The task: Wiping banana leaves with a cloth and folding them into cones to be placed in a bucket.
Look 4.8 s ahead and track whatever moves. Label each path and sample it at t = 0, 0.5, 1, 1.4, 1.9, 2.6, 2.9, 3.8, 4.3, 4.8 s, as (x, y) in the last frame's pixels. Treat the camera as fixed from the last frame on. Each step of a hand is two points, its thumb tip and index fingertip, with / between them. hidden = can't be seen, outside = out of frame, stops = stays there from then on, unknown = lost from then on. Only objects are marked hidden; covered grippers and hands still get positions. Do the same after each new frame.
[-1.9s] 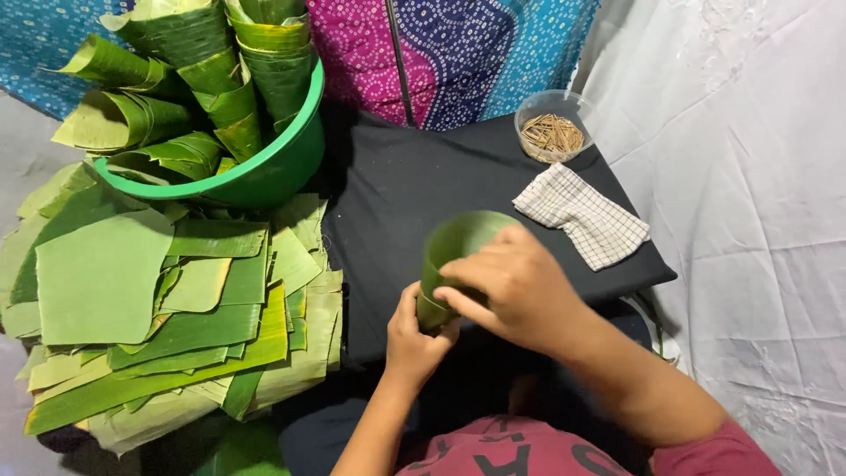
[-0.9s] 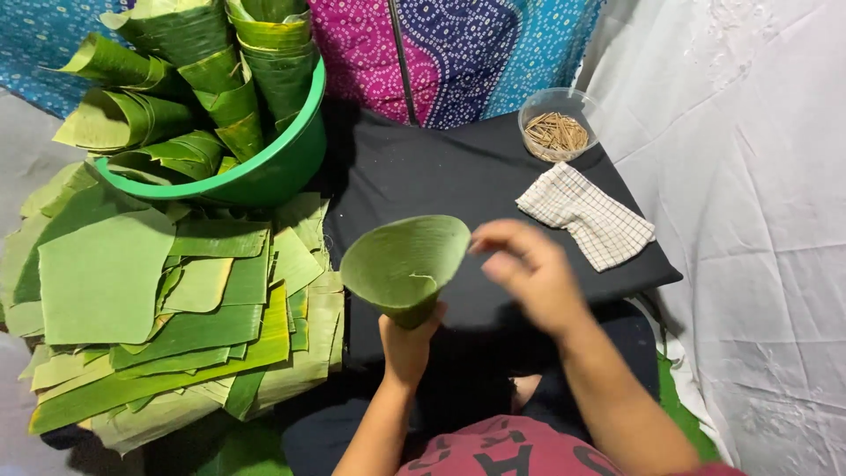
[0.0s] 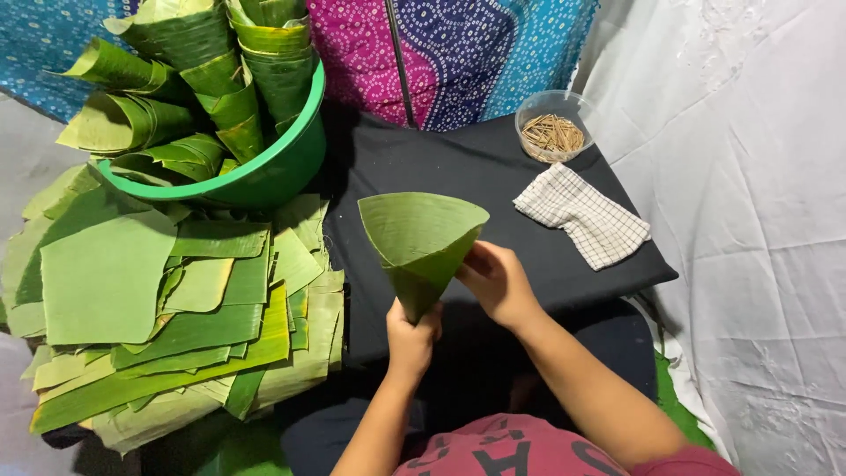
rolled banana leaf cone: (422, 251) (435, 235) (488, 239) (479, 251) (497, 219) (499, 172) (489, 171) (457, 222) (459, 238) (446, 241)
small wooden toothpick: hidden hidden hidden hidden hidden hidden hidden (488, 234) (480, 254) (467, 255)
left hand: (441, 309)/(430, 309) (474, 300)/(414, 263) (451, 294)/(411, 235) (479, 307)/(462, 245) (499, 239)/(477, 230) (498, 182)/(502, 172) (497, 184)/(491, 171) (472, 232)/(468, 217) (478, 251)/(471, 232) (466, 253)/(452, 227)
right hand: (444, 268)/(443, 256) (452, 277)/(484, 231) (531, 250)/(533, 258) (515, 280)/(504, 284) (516, 262)/(500, 264) (540, 146)/(536, 142) (540, 131)/(541, 126) (496, 238)/(493, 235) (485, 251)/(484, 251) (474, 252)/(474, 249)

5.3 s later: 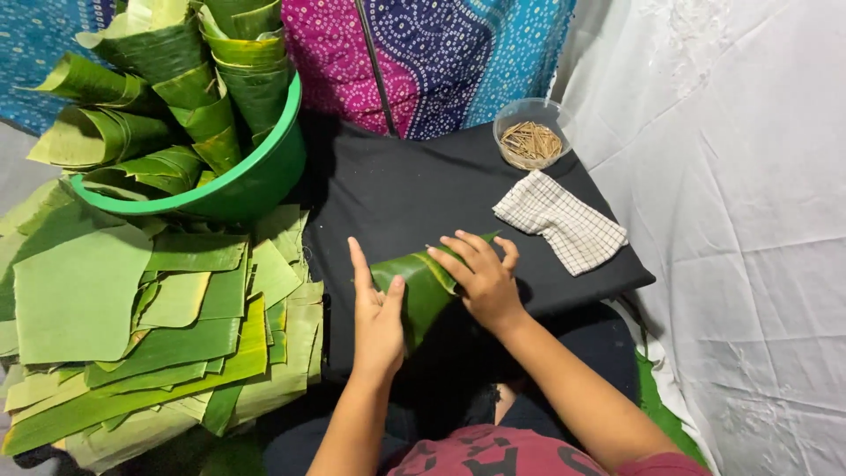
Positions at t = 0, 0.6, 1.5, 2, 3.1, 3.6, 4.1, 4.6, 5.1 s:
rolled banana leaf cone: (423, 282) (423, 245) (425, 251) (376, 272) (132, 1) outside (140, 2) (121, 10) hidden
left hand: (397, 281)/(349, 247) (441, 314)/(409, 269) (436, 304)/(408, 273) (397, 286)/(406, 259) (172, 83)/(160, 57) (153, 46)/(108, 24) (164, 65)/(132, 31) (237, 265)/(193, 227) (212, 358)/(169, 346)
right hand: (440, 267)/(428, 250) (445, 289)/(437, 261) (433, 293)/(441, 275) (415, 306)/(428, 286) (222, 79)/(188, 28) (153, 31)/outside (169, 60)/outside (228, 236)/(185, 184) (232, 327)/(199, 321)

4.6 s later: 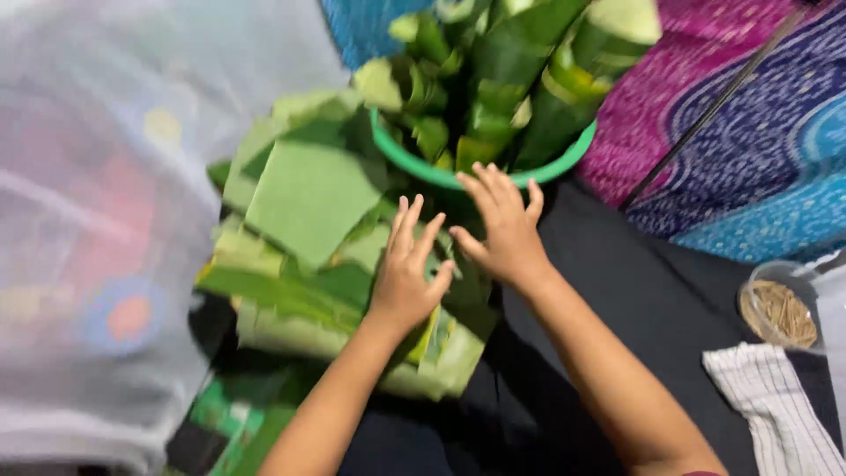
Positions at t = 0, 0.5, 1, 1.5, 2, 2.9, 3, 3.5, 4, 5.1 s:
small light green banana leaf piece: hidden hidden hidden hidden hidden (376, 137) (378, 137) (341, 185) (365, 205) (329, 185)
bunch of banana leaf scraps: hidden (386, 233) (359, 239) (359, 211) (357, 206) (365, 222) (364, 219) hidden hidden hidden
left hand: (449, 265)/(445, 217) (371, 320)/(353, 291) (337, 309)/(322, 294) (322, 259)/(298, 252) (323, 265)/(307, 236) (314, 150)/(322, 137) (323, 145)/(329, 141) (306, 184)/(251, 164) (311, 244)/(301, 205) (304, 238)/(273, 201)
right hand: (455, 234)/(460, 176) (401, 306)/(387, 287) (415, 244)/(412, 238) (425, 205)/(417, 198) (425, 198)/(419, 192) (407, 220)/(420, 184) (416, 215)/(424, 189) (414, 208)/(416, 188) (366, 314)/(346, 259) (372, 188)/(361, 196)

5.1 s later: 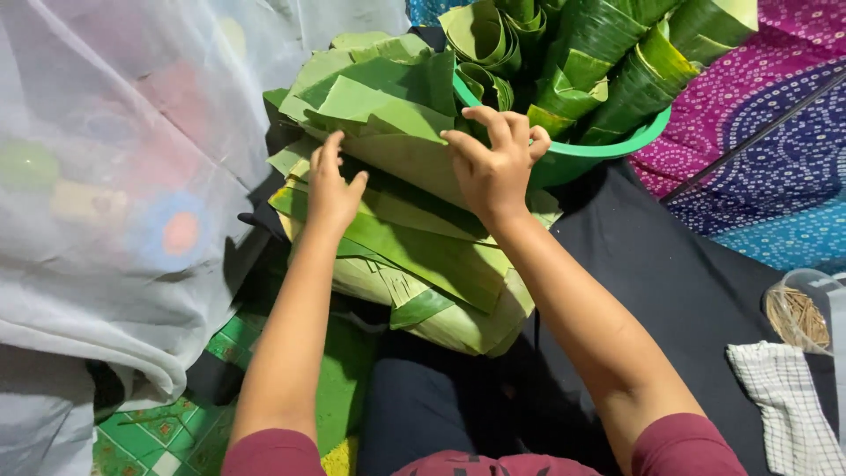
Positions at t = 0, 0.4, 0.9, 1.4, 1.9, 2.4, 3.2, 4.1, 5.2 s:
white checkered cloth: (787, 403) (787, 403) (787, 403) (787, 403) (787, 403) (787, 403) (764, 411) (645, 373) (608, 331)
long rectangular banana leaf sheet: (403, 161) (407, 157) (413, 131) (369, 134) (527, 253) (625, 393) (652, 387) (635, 386) (665, 388)
left hand: (363, 178)/(340, 136) (330, 141)/(325, 137) (322, 162)/(314, 116) (267, 126)/(258, 108) (441, 227)/(445, 166) (571, 340)/(581, 303) (577, 306)/(581, 301) (561, 330)/(573, 312) (549, 354)/(568, 333)
right hand: (459, 134)/(449, 139) (472, 110)/(462, 111) (536, 86)/(529, 90) (472, 164)/(473, 114) (639, 265)/(658, 238) (744, 413)/(764, 396) (784, 429)/(813, 433) (695, 385)/(719, 382) (576, 327)/(587, 299)

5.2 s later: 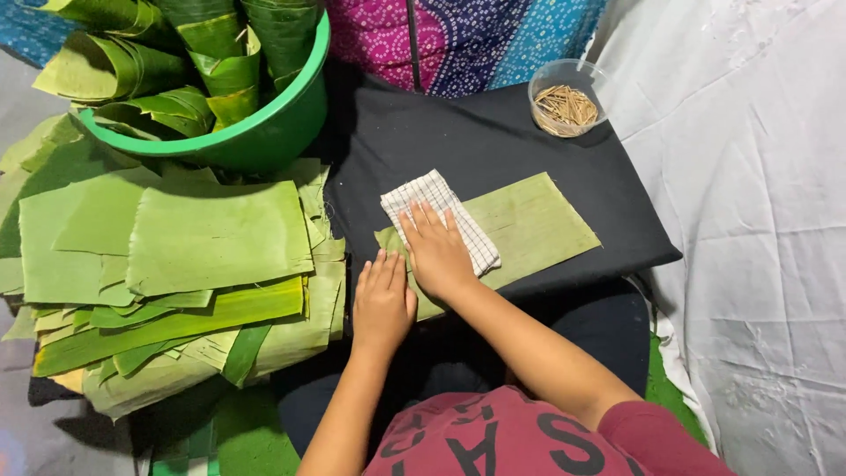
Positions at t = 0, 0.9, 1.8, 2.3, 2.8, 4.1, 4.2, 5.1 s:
white checkered cloth: (439, 225) (486, 255) (440, 257) (570, 209) (604, 190) (613, 187) stops
long rectangular banana leaf sheet: (496, 238) (489, 240) (492, 241) (467, 249) (476, 247) (444, 236) (445, 232) (448, 229)
left hand: (403, 284)/(403, 257) (402, 288)/(402, 251) (404, 287)/(398, 258) (405, 289)/(399, 250) (407, 291)/(401, 252) (451, 330)/(456, 294) (455, 329)/(458, 290) (353, 228)/(359, 217)
right hand: (409, 245)/(401, 215) (468, 294)/(441, 262) (412, 285)/(403, 245) (551, 216)/(544, 185) (577, 207)/(566, 176) (479, 156)/(468, 127) (511, 167)/(511, 136) (596, 199)/(575, 173)

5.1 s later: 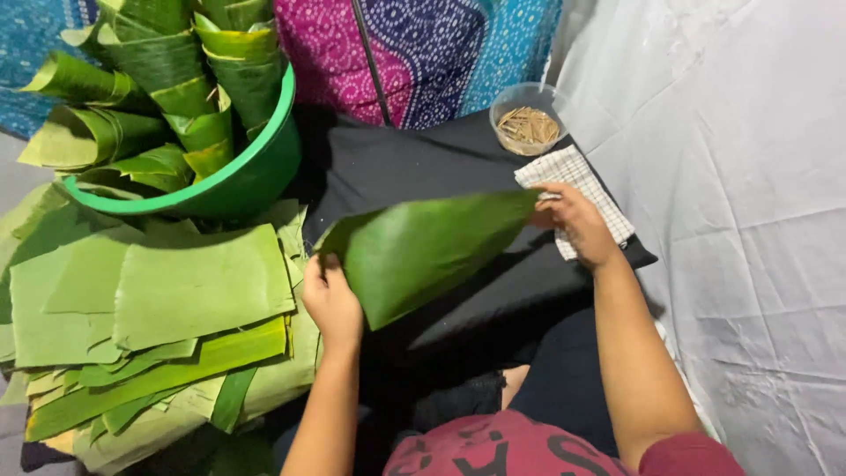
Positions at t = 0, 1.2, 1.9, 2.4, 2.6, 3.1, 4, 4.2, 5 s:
white checkered cloth: (578, 196) (562, 193) (561, 196) (408, 296) (420, 291) (464, 216) (453, 216) (429, 274) (430, 288)
long rectangular banana leaf sheet: (423, 251) (426, 239) (457, 260) (451, 236) (452, 237) (434, 264) (439, 263) (450, 236) (451, 238)
left hand: (331, 259)/(336, 249) (364, 277)/(348, 261) (418, 330)/(411, 315) (440, 347)/(411, 322) (444, 351)/(413, 326) (446, 352)/(416, 300) (441, 355)/(419, 300) (439, 353)/(416, 305) (446, 357)/(410, 309)
right hand: (561, 208)/(541, 185) (572, 203)/(592, 192) (577, 205)/(583, 191) (429, 283)/(421, 253) (422, 306)/(396, 282) (455, 219)/(453, 192) (447, 225)/(435, 196) (428, 283)/(408, 255) (427, 302)/(406, 271)

